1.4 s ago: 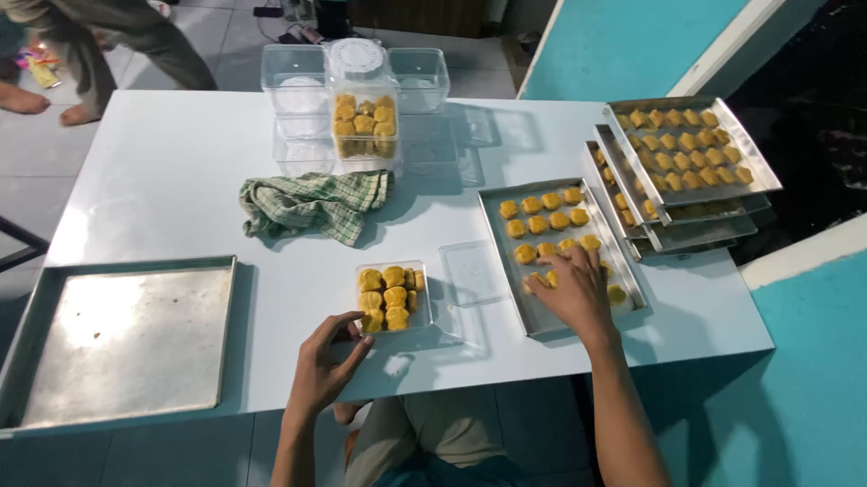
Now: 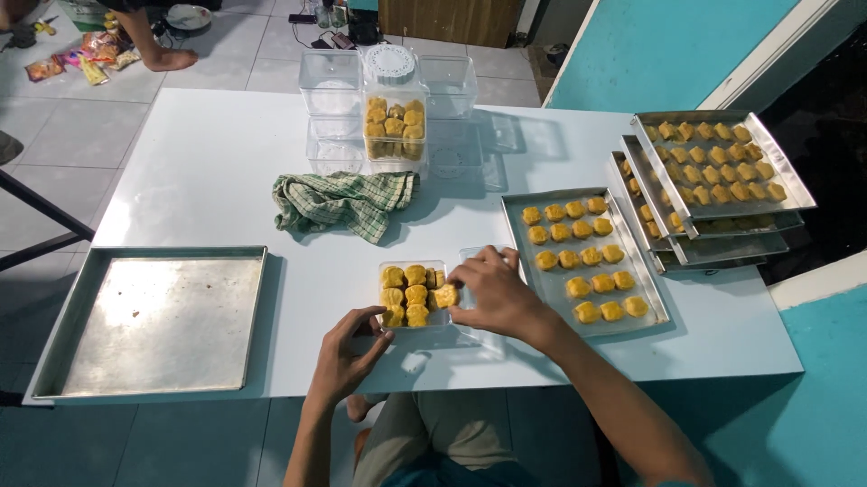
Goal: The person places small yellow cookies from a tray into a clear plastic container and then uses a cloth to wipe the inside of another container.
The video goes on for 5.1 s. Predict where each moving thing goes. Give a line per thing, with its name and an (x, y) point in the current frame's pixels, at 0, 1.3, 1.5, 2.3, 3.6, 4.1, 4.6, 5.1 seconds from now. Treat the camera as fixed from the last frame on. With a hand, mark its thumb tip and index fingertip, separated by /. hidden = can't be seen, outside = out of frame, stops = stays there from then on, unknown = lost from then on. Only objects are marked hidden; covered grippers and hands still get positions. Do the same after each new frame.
right hand: (451, 309)/(451, 287) (447, 298)/(441, 295) (446, 296)/(441, 295) (433, 306)/(442, 289) (544, 272)/(564, 259) (536, 262)/(544, 261) (494, 308)/(496, 269) (485, 313)/(482, 269)

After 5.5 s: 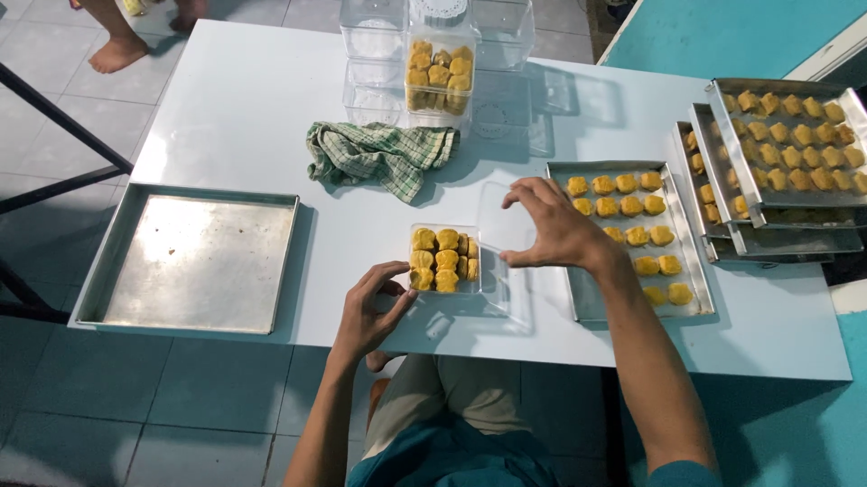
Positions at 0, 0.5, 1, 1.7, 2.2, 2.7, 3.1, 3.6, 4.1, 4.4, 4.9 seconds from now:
clear square plastic lid: (507, 221) (443, 254) stops
right hand: (504, 260)/(506, 209) (446, 298)/(435, 244) (445, 299)/(433, 246) (442, 297)/(430, 247) (436, 298)/(429, 247) (435, 299)/(427, 245) (436, 299)/(429, 246) (436, 300)/(429, 247) (438, 301)/(436, 233) (444, 308)/(467, 218) (449, 308)/(485, 218)

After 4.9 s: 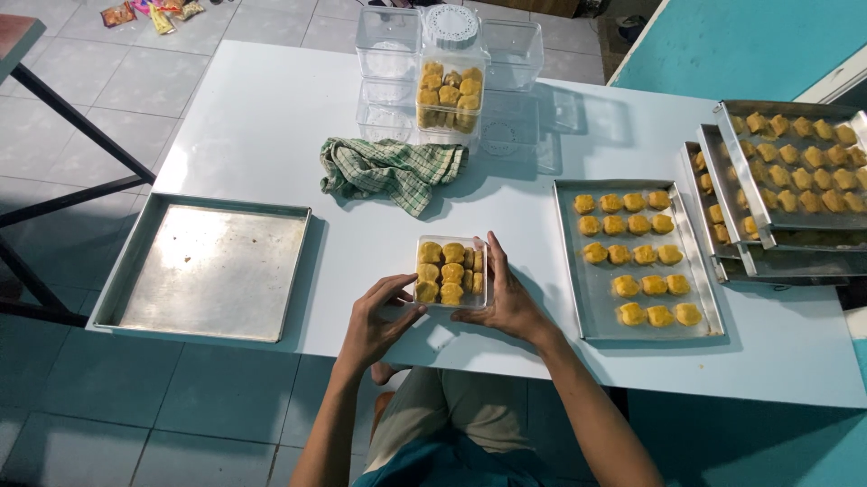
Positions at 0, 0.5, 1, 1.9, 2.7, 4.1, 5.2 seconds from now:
clear plastic container filled with cookies: (451, 273) (451, 274) (451, 274) (451, 274) (455, 275) (522, 150) (484, 86)
clear square plastic lid: (451, 271) (451, 271) (451, 271) (451, 271) (455, 273) (522, 146) (484, 79)
left hand: (420, 312)/(416, 274) (423, 312)/(415, 272) (421, 311)/(414, 271) (421, 311)/(413, 274) (423, 314)/(418, 276) (491, 176)/(486, 144) (445, 126)/(437, 85)
right hand: (453, 321)/(491, 233) (454, 318)/(487, 234) (453, 318)/(486, 234) (450, 322)/(484, 237) (460, 320)/(486, 239) (524, 197)/(560, 123) (481, 145)/(530, 46)

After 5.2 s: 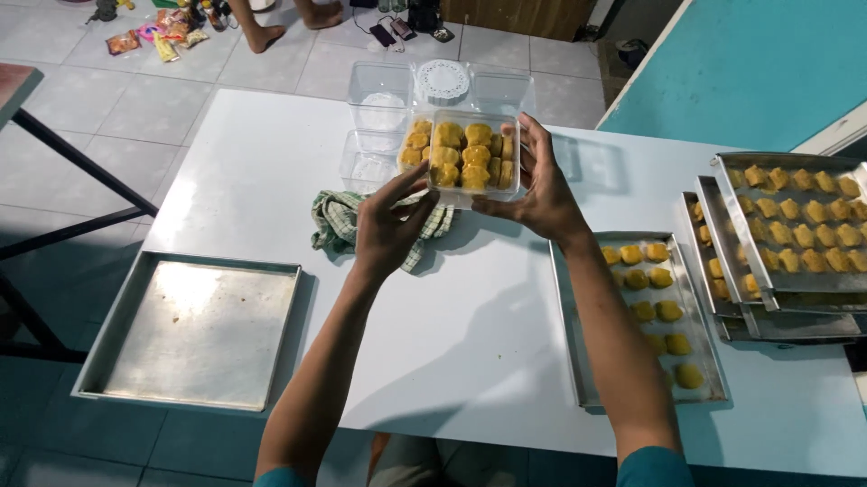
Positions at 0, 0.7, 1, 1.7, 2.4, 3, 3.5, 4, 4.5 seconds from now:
clear plastic container filled with cookies: (474, 158) (359, 138) (359, 142) (363, 146) (370, 149) stops
clear square plastic lid: (474, 152) (357, 131) (357, 135) (361, 138) (369, 140) stops
left hand: (435, 198)/(426, 160) (326, 162)/(314, 134) (330, 166)/(316, 141) (343, 159)/(319, 129) (355, 156)/(335, 125) (364, 155)/(345, 134) (370, 154)/(351, 135) (383, 165)/(328, 120) (430, 198)/(419, 168)
right hand: (473, 215)/(522, 117) (357, 178)/(381, 105) (354, 180)/(381, 116) (394, 188)/(392, 138) (436, 181)/(422, 162) (435, 195)/(464, 129) (446, 191)/(464, 134) (466, 194)/(473, 139) (488, 232)/(495, 187)

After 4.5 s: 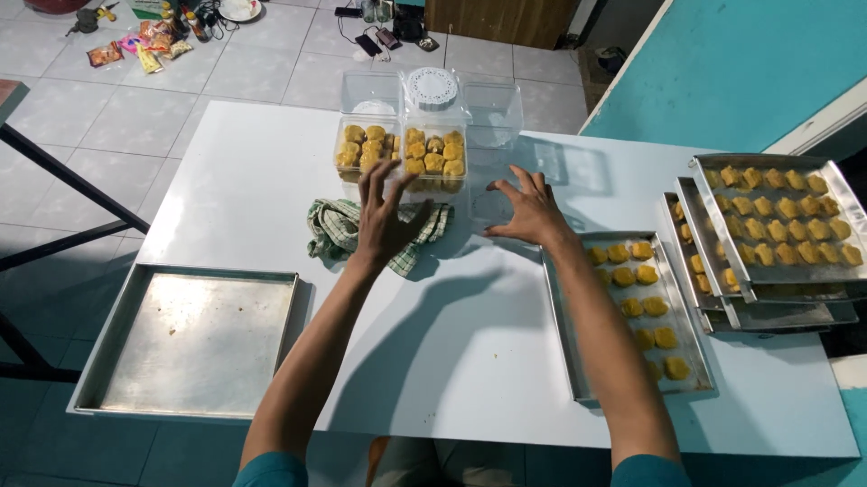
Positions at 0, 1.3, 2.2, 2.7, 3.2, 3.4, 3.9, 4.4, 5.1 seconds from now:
empty clear plastic container with paper doily: (499, 200) (435, 364) (420, 364) (419, 363) (416, 367) (414, 366) (422, 371) stops
clear square plastic lid: (500, 189) (436, 370) (493, 298) (495, 301) stops
green checkered cloth: (366, 231) (366, 231) (366, 231) (366, 231) (365, 237) (366, 233) (391, 260) (386, 271) (393, 270)
left hand: (428, 201)/(417, 172) (428, 401)/(403, 321) (411, 395)/(387, 313) (413, 394)/(385, 312) (412, 401)/(384, 316) (411, 411)/(385, 310) (396, 295)/(372, 229) (378, 263)/(389, 234) (401, 259)/(381, 214)
right hand: (484, 233)/(489, 190) (436, 393)/(432, 334) (483, 316)/(491, 270) (488, 284)/(489, 270) (392, 254)/(414, 218) (406, 252)/(420, 229) (423, 259)/(413, 244) (423, 278)/(392, 236) (393, 256)/(393, 209)

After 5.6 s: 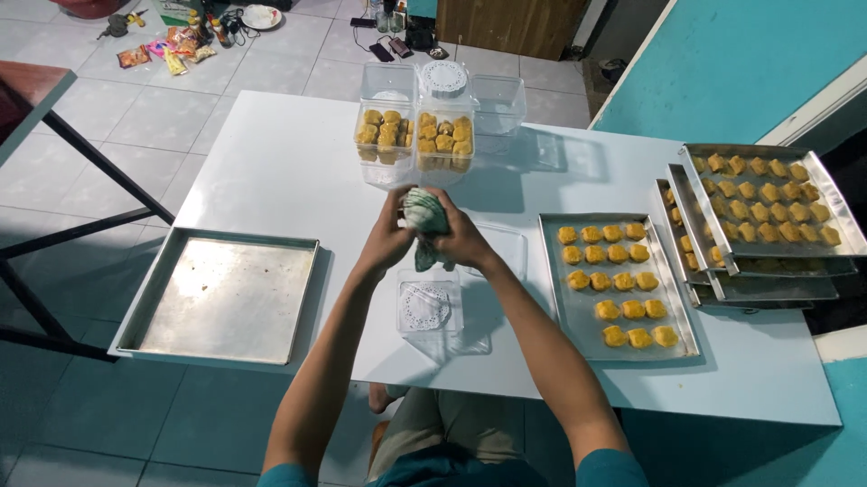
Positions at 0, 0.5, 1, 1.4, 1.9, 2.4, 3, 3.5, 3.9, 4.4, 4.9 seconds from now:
empty clear plastic container with paper doily: (429, 302) (429, 302) (434, 296) (429, 284) (426, 282) (425, 283) (425, 284) (424, 284) (426, 285) stops
green checkered cloth: (425, 221) (460, 231) (464, 237) (435, 271) (413, 279) (420, 297) (437, 299) (442, 301) (441, 297) (442, 292) (426, 305)
left hand: (418, 225)/(416, 180) (412, 348)/(396, 258) (431, 339)/(412, 255) (434, 323)/(402, 248) (424, 330)/(402, 248) (419, 328)/(403, 250) (424, 326)/(404, 252) (422, 326)/(403, 251) (420, 329)/(406, 249) (420, 334)/(409, 254) (422, 337)/(408, 257)
right hand: (433, 244)/(418, 191) (465, 247)/(452, 204) (451, 243)/(458, 206) (448, 283)/(434, 254) (434, 282)/(412, 267) (436, 301)/(404, 288) (443, 301)/(416, 289) (447, 303)/(426, 296) (462, 293)/(440, 291) (456, 279)/(448, 287) (441, 307)/(423, 292)

